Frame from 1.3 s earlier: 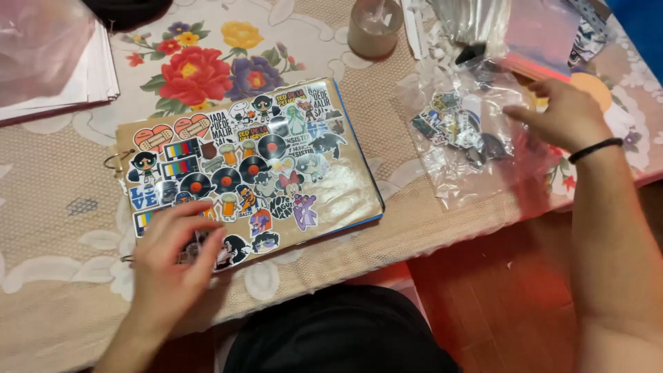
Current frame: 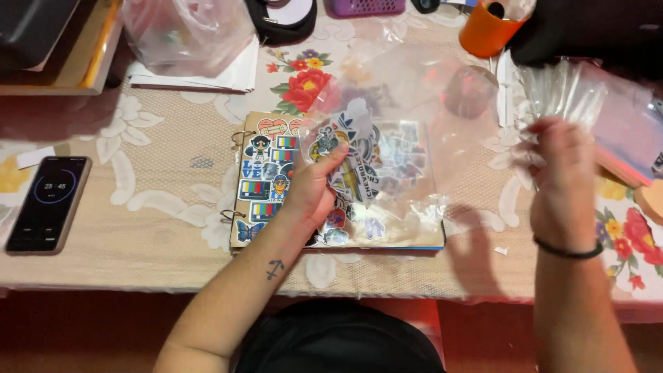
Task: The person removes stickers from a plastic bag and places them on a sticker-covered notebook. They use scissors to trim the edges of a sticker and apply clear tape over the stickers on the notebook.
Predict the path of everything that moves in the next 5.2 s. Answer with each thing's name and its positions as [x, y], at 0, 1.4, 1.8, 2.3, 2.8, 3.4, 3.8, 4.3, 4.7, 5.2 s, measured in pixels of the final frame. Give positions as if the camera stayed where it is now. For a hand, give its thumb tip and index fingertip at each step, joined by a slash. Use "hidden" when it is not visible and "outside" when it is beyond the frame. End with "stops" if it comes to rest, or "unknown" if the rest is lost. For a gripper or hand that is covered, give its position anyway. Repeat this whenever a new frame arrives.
clear plastic zip bag: [388, 140] [361, 126] [357, 118] [353, 123] [387, 116] [363, 63] [344, 77] [352, 73] stops
stack of loose stickers: [347, 153] [316, 142] [322, 143] [328, 146] [372, 126] [385, 64] [432, 71] [431, 133] [429, 139] [404, 153]
left hand: [345, 147]/[324, 124] [315, 134]/[293, 117] [321, 138]/[300, 123] [316, 134]/[318, 128] [297, 116]/[312, 109] [309, 67]/[302, 58] [298, 86]/[306, 64] [327, 101]/[324, 64] [340, 209]/[347, 160] [402, 152]/[397, 131]
right hand: [557, 126]/[543, 127] [419, 165]/[418, 153] [352, 143]/[356, 108] [313, 160]/[324, 153] [367, 129]/[371, 131] [378, 64]/[379, 59] [418, 68]/[426, 60] [424, 128]/[426, 113] [427, 133]/[436, 118] [403, 154]/[412, 133]

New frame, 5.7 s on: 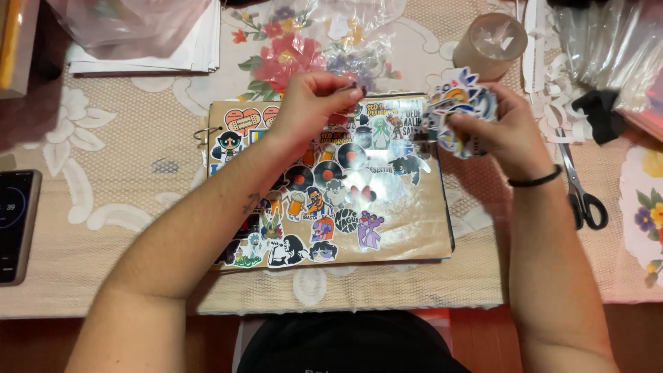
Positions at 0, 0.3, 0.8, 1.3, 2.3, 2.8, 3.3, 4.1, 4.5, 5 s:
stack of loose stickers: [459, 112] [473, 118] [475, 109] [446, 114] [488, 120] [475, 124] stops
gray and yellow sticker: [355, 91] [382, 166] [404, 177] hidden hidden hidden [411, 189] stops
small pale patterned sticker: hidden hidden hidden [430, 103] [416, 212] [422, 211] stops
left hand: [361, 94]/[360, 89] [380, 168]/[378, 163] [412, 180]/[408, 149] [424, 99]/[423, 91] [420, 203]/[442, 197] [433, 183]/[440, 173] [294, 192]/[302, 182] [275, 204]/[280, 194] [295, 198]/[301, 188] [397, 178]/[413, 157]
right hand: [453, 122]/[458, 99] [468, 124]/[470, 98] [472, 113]/[480, 85] [447, 118]/[451, 106] [471, 129]/[483, 102] [507, 85]/[521, 82] [513, 72]/[514, 55] [497, 63]/[501, 64] [499, 67]/[502, 69] [498, 94]/[496, 89]

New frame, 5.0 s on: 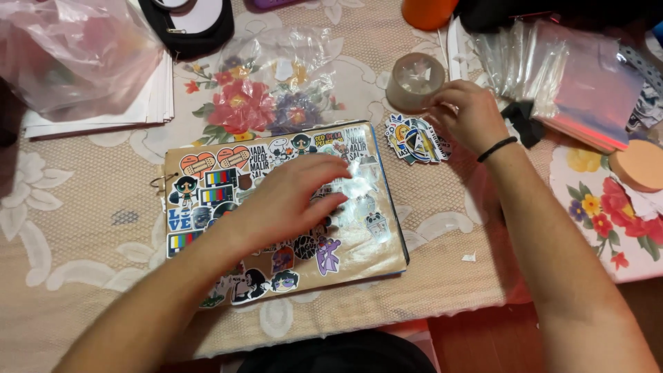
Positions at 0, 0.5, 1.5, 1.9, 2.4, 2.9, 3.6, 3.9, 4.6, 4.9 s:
small piece of clear tape: hidden [425, 109] [379, 243] [327, 283] [327, 279] [323, 286] [306, 313] [304, 318] [336, 283] [343, 279]
black-handled scissors: [517, 196] [517, 196] [517, 196] [517, 196] [517, 196] [517, 196] [513, 191] [513, 189] [504, 256] [374, 321]
left hand: [342, 199]/[354, 177] [410, 96]/[409, 102] [375, 257]/[370, 252] [326, 299]/[320, 284] [313, 291]/[320, 278] [313, 289]/[315, 286] [293, 317]/[293, 313] [292, 320]/[293, 323] [325, 288]/[333, 281] [330, 292]/[340, 281]
right hand: [433, 111]/[431, 107] [435, 112]/[435, 108] [388, 250]/[397, 238] [343, 289]/[344, 281] [345, 272]/[344, 267] [339, 289]/[340, 281] [521, 206]/[534, 192] [517, 210]/[537, 185] [476, 283]/[484, 255] outside/[361, 339]

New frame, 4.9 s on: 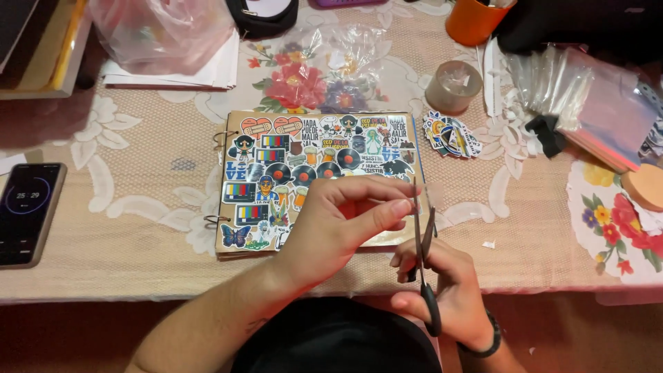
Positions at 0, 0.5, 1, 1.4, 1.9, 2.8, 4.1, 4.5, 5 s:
small piece of clear tape: [416, 202] [411, 204] [413, 204] [413, 204] [413, 204] [402, 218] [372, 234] [369, 227] [366, 215]
black-handled scissors: [422, 259] [415, 257] [416, 257] [419, 257] [420, 256] [507, 208] [495, 196] stops
left hand: [406, 210]/[411, 205] [400, 208]/[406, 203] [403, 206]/[408, 202] [402, 207]/[408, 202] [403, 206]/[407, 204] [395, 220]/[403, 215] [369, 239]/[325, 147] [365, 231]/[329, 152] [359, 231]/[358, 220]
right hand: [395, 301]/[407, 275] [382, 287]/[400, 271] [383, 286]/[402, 270] [385, 284]/[402, 268] [386, 286]/[403, 268] [501, 229]/[517, 200] [408, 343]/[397, 336] [414, 292]/[407, 307] [380, 238]/[377, 199]

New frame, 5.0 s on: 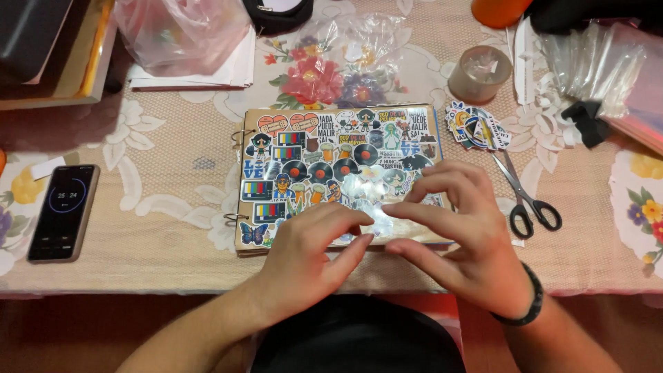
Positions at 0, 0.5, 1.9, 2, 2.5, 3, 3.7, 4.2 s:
small piece of clear tape: [376, 221] [382, 226] [387, 243] [387, 242] [387, 240] [391, 239] [383, 202] [383, 204]
left hand: [370, 237]/[369, 225] [374, 234]/[376, 220] [374, 245]/[373, 233] [377, 246]/[365, 225] [379, 239]/[382, 236] [384, 239]/[381, 234] [374, 202]/[373, 200] [379, 203]/[371, 190]
right hand: [390, 245]/[387, 205] [393, 229]/[394, 221] [404, 254]/[396, 244] [403, 259]/[398, 242] [407, 247]/[399, 237] [414, 249]/[403, 236] [385, 206]/[386, 198] [404, 209]/[391, 202]

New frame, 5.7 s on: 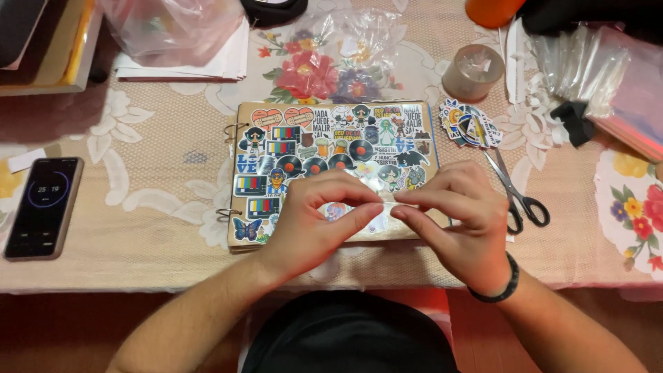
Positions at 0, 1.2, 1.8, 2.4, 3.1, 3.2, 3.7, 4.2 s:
small piece of clear tape: [387, 206] [347, 200] [372, 207] [383, 230] [380, 222] [379, 223] [373, 219] [372, 229]
black-handled scissors: [512, 193] [496, 220] [424, 238] [424, 256] [418, 266] [421, 267] [416, 277] [408, 273]
left hand: [381, 207]/[379, 207] [342, 203]/[346, 197] [368, 215]/[371, 213] [376, 232]/[380, 228] [372, 226]/[378, 220] [370, 227]/[375, 221] [359, 228]/[363, 225] [361, 232]/[364, 231]
right hand: [393, 207]/[398, 198] [492, 239]/[498, 207] [431, 242]/[426, 218] [447, 299]/[404, 266] [446, 304]/[396, 274] [456, 302]/[402, 279] [435, 318]/[393, 286] [391, 301]/[397, 254]

